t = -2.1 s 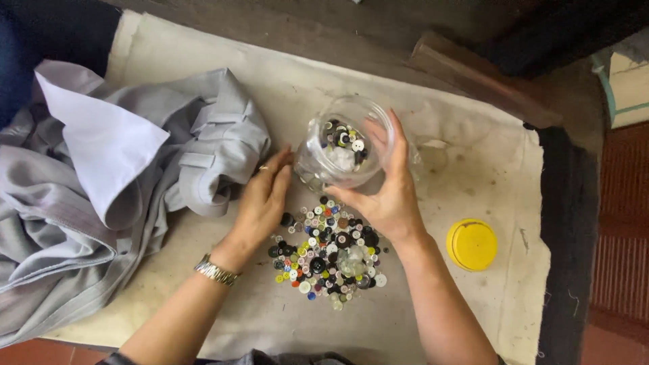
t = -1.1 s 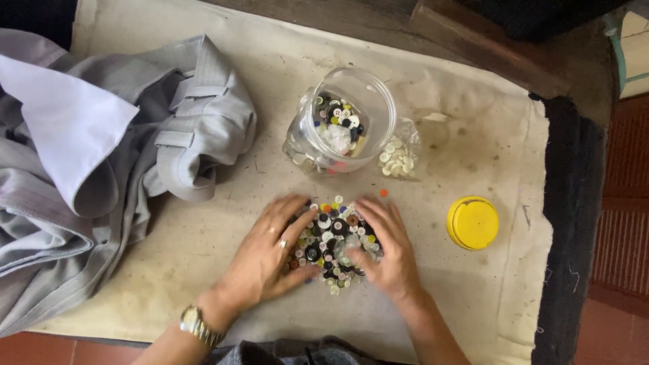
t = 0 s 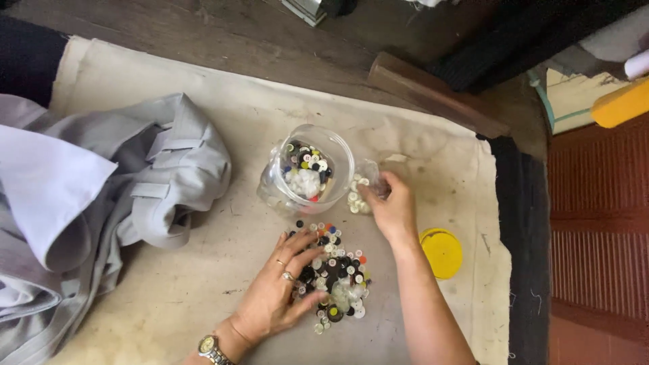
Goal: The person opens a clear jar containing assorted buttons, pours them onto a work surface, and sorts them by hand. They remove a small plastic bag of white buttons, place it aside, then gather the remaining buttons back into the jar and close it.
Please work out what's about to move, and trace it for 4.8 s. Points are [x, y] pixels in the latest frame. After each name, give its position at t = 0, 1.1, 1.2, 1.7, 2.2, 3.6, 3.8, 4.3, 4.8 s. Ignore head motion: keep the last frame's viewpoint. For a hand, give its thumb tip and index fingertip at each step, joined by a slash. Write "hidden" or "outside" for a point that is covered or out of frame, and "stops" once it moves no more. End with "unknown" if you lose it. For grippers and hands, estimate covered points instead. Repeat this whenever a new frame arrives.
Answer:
small plastic bag of white buttons: [365, 190] outside outside outside outside outside outside outside outside
pile of assorted buttons: [331, 274] [297, 287] stops
left hand: [326, 290]/[321, 250] [196, 335]/[199, 309] [192, 339]/[199, 316] [190, 351]/[205, 331] [200, 344]/[203, 349] [193, 327]/[203, 329] [198, 335]/[200, 339] [202, 358]/outside [202, 344]/[191, 363]
right hand: [360, 187]/[371, 177] [216, 309]/[211, 288] [214, 310]/[205, 299] [219, 315]/[220, 308] [221, 321]/[220, 303] [226, 326]/[229, 304] [220, 332]/[224, 312] [226, 315]/[224, 309] [222, 325]/[218, 321]

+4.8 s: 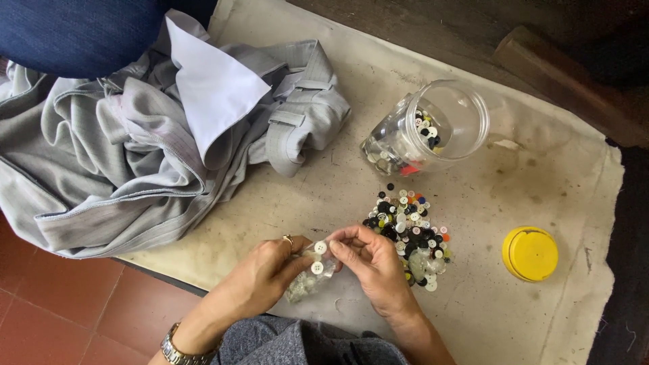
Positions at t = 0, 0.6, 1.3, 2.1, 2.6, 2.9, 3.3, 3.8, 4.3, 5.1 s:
small plastic bag of white buttons: [307, 274] [307, 281] [306, 281] [306, 266] [296, 262] [312, 265] [346, 273] stops
white four-hole button: [320, 247] [326, 249] [326, 246] [325, 248] hidden hidden hidden [296, 145] [310, 188] [316, 191]
white four-hole button: hidden hidden hidden hidden hidden hidden hidden hidden [333, 180] [348, 189]
left hand: [315, 257]/[302, 271] [318, 268]/[296, 275] [320, 253]/[298, 270] [326, 251]/[322, 258] [320, 261]/[320, 261] [314, 240]/[312, 247] [326, 205]/[314, 196] [322, 164]/[314, 151] [307, 194]/[319, 180] [309, 194]/[327, 182]
right hand: [332, 247]/[327, 243] [334, 246]/[330, 245] [330, 261]/[326, 240] [326, 259]/[319, 243] [329, 256]/[320, 246] [382, 251]/[370, 245] [416, 227]/[411, 211] [295, 142]/[297, 134] [311, 184]/[313, 177] [350, 192]/[345, 181]

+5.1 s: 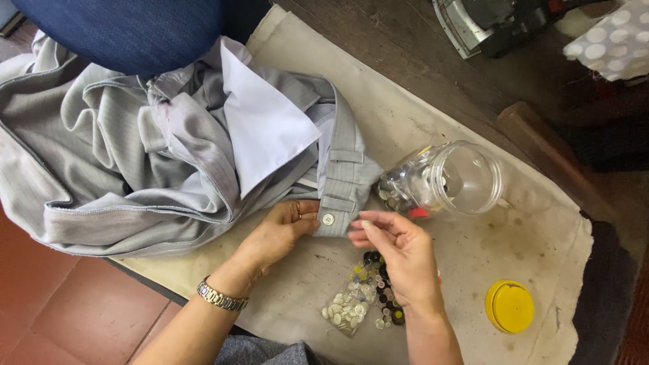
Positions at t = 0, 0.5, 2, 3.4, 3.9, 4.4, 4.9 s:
small plastic bag of white buttons: [349, 306] [349, 306] [349, 306] [373, 303] [390, 317] [433, 217] [448, 190]
white four-hole button: [328, 219] [329, 218] [324, 236] [304, 237] stops
white four-hole button: [365, 224] hidden hidden [302, 249] stops
left hand: [322, 222]/[339, 212] [326, 225]/[338, 208] [306, 241]/[310, 215] [375, 290]/[372, 259] [377, 311]/[379, 307] [402, 196]/[435, 197] [450, 177]/[454, 179]
right hand: [364, 226]/[359, 215] [329, 224]/[334, 218] [308, 231]/[311, 231] [437, 303]/[435, 290] [394, 335]/[399, 310] [469, 312]/[466, 301] [437, 310]/[445, 290]

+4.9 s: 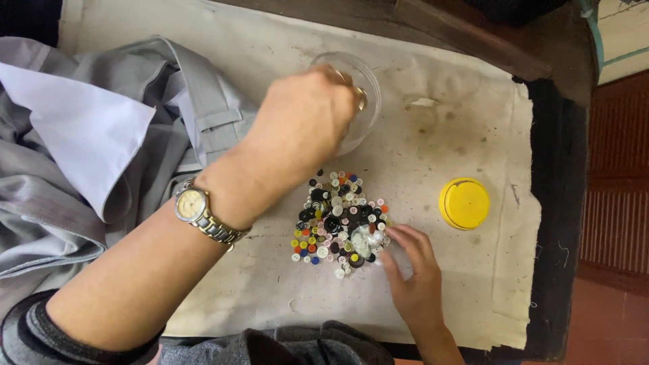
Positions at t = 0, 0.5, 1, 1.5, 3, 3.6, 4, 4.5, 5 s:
small plastic bag of white buttons: [303, 138] [332, 106] [332, 106] [332, 106] hidden hidden hidden hidden hidden
pile of assorted buttons: [341, 223] [345, 219] [361, 207] [357, 208] [319, 244] [319, 244] [336, 240] [350, 222] [341, 232]
left hand: [328, 113]/[336, 113] [342, 294]/[336, 202] [358, 202]/[362, 182] [344, 172]/[362, 182] outside/[352, 29] [391, 49]/[387, 15] [368, 148]/[370, 43] [353, 266]/[353, 251] [333, 248]/[333, 244]
right hand: [381, 253]/[385, 229] [334, 274]/[385, 214] [380, 206]/[372, 185] [392, 196]/[368, 195] outside/[383, 30] [383, 135]/[375, 120] [348, 177]/[342, 166] [390, 217]/[382, 206] [392, 215]/[382, 203]

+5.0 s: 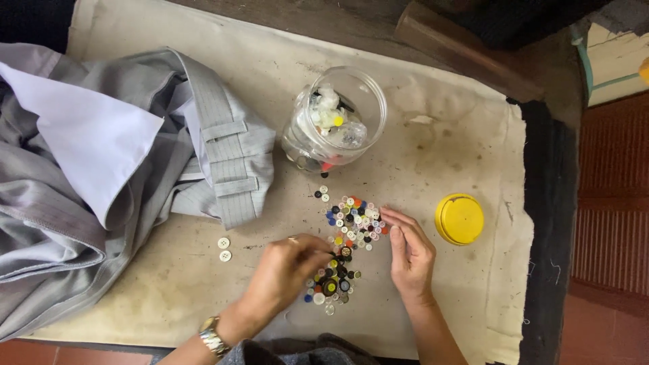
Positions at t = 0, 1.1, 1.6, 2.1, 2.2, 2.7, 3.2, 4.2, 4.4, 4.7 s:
pile of assorted buttons: [343, 245] [343, 246] [362, 231] [363, 214] [368, 206] [369, 203] [360, 214] [347, 256] stops
left hand: [332, 260]/[332, 256] [338, 331]/[335, 241] [364, 274]/[347, 193] [359, 246]/[350, 192] [363, 231]/[360, 191] [361, 202]/[367, 179] [343, 186]/[360, 193] [338, 43]/[378, 69] [311, 44]/[355, 53] [325, 49]/[358, 49]
right hand: [391, 229]/[381, 216] [377, 274]/[393, 236] [395, 226]/[391, 194] [372, 220]/[380, 195] [377, 214]/[377, 191] [390, 203]/[376, 191] [398, 197]/[376, 200] [408, 71]/[389, 81] [387, 90]/[373, 87] [387, 80]/[376, 68]

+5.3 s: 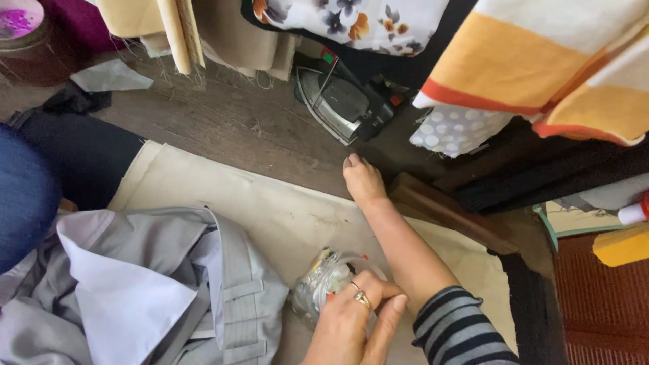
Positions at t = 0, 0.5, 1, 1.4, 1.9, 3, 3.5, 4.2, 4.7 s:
clear plastic jar: [333, 287] [333, 287] [350, 290] [320, 287] [358, 311] [359, 326] stops
left hand: [399, 297]/[400, 305] [339, 298]/[360, 297] [373, 343]/[353, 274] [339, 342]/[323, 280] outside/[377, 304] outside outside outside outside
right hand: [356, 171]/[350, 163] [366, 184]/[364, 175] [383, 263]/[371, 247] [351, 360]/[338, 340] outside outside outside outside outside

